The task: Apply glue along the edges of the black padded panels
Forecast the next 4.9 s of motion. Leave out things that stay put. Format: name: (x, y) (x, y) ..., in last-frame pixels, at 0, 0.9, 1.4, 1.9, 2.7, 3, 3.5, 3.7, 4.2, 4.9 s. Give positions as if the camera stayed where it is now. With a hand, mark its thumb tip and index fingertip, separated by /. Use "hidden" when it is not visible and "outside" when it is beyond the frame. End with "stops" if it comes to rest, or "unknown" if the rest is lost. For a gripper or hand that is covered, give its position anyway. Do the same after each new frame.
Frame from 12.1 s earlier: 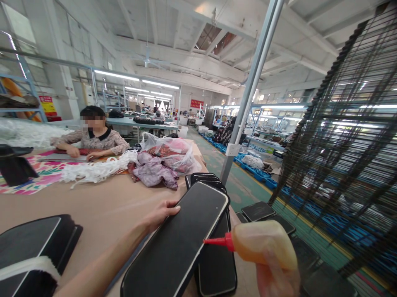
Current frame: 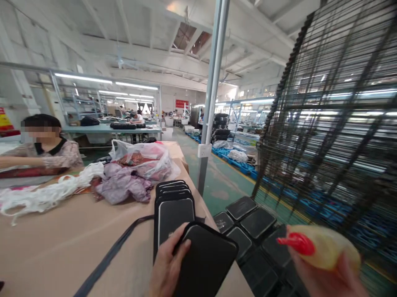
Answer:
glue squeeze bottle with red nozzle: (321, 248) outside outside (313, 291) (299, 284) (301, 295) (302, 296) outside (317, 290) (308, 271)
black padded panel with white trim: (203, 262) outside outside outside outside outside outside outside outside (166, 296)
right hand: (346, 243)/(314, 227) outside/(271, 226) outside/(280, 230) outside/(301, 224) (329, 293)/(289, 236) outside/(284, 239) outside/(287, 245) outside/(288, 246) outside/(315, 250) (323, 280)/(322, 254)

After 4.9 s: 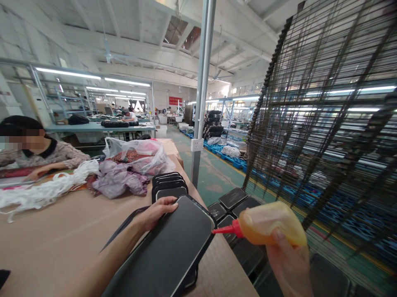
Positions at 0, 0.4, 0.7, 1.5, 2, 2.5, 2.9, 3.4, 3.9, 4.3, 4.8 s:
glue squeeze bottle with red nozzle: (268, 224) (258, 218) (254, 217) (248, 221) (251, 226) (258, 234) (280, 237) (320, 256) (350, 269) (340, 270) (347, 278)
black padded panel with white trim: (164, 254) (165, 250) (166, 251) (168, 253) (172, 253) (176, 253) (188, 259) (208, 263) (220, 267) (220, 267) (217, 265)
left hand: (180, 206)/(182, 207) (178, 205)/(176, 206) (178, 204)/(175, 205) (178, 201)/(174, 203) (181, 199)/(176, 202) (186, 197)/(182, 199) (197, 199)/(193, 201) (210, 200)/(207, 203) (214, 200)/(212, 203) (211, 201)/(211, 203) (207, 202)/(208, 204)
right hand: (275, 227)/(279, 213) (264, 219)/(267, 208) (260, 217)/(262, 208) (254, 221)/(255, 214) (257, 226)/(258, 214) (265, 234)/(266, 220) (289, 237)/(287, 222) (336, 258)/(326, 241) (368, 273)/(349, 259) (357, 275)/(332, 244) (365, 283)/(334, 250)

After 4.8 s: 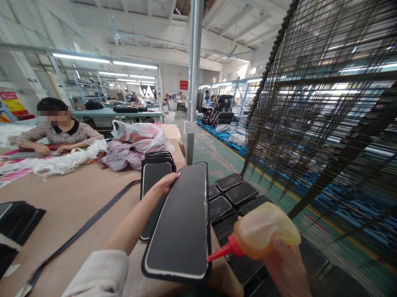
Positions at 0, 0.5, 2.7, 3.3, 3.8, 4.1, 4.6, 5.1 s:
glue squeeze bottle with red nozzle: (264, 231) (273, 236) hidden hidden (223, 212) (249, 184) (240, 185) (242, 195)
black padded panel with white trim: (181, 221) (184, 213) hidden (181, 181) (170, 186) (155, 201) (148, 204) (146, 205)
right hand: (272, 233)/(266, 214) (279, 239)/(280, 221) unknown

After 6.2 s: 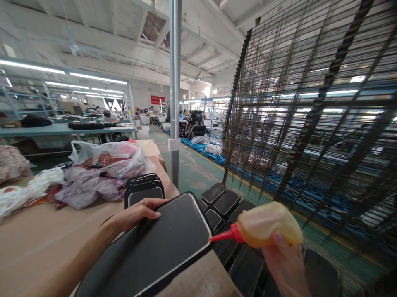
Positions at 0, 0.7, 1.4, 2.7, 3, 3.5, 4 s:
glue squeeze bottle with red nozzle: (267, 226) (261, 228) (248, 230) (239, 244) (239, 247) (240, 254) (253, 252)
black padded panel with white trim: (152, 250) (164, 247) (163, 250) (164, 258) (168, 256) (173, 247) (184, 230)
left hand: (161, 220)/(177, 204) (165, 220)/(175, 204) (167, 216)/(177, 205) (172, 210)/(178, 203) (173, 208)/(179, 201) (177, 202)/(181, 196) (186, 193)/(187, 188)
right hand: (272, 226)/(273, 209) (265, 226)/(272, 222) (253, 229)/(256, 224) (242, 243)/(247, 229) (241, 248)/(245, 235) (244, 256)/(248, 235) (261, 247)/(254, 238)

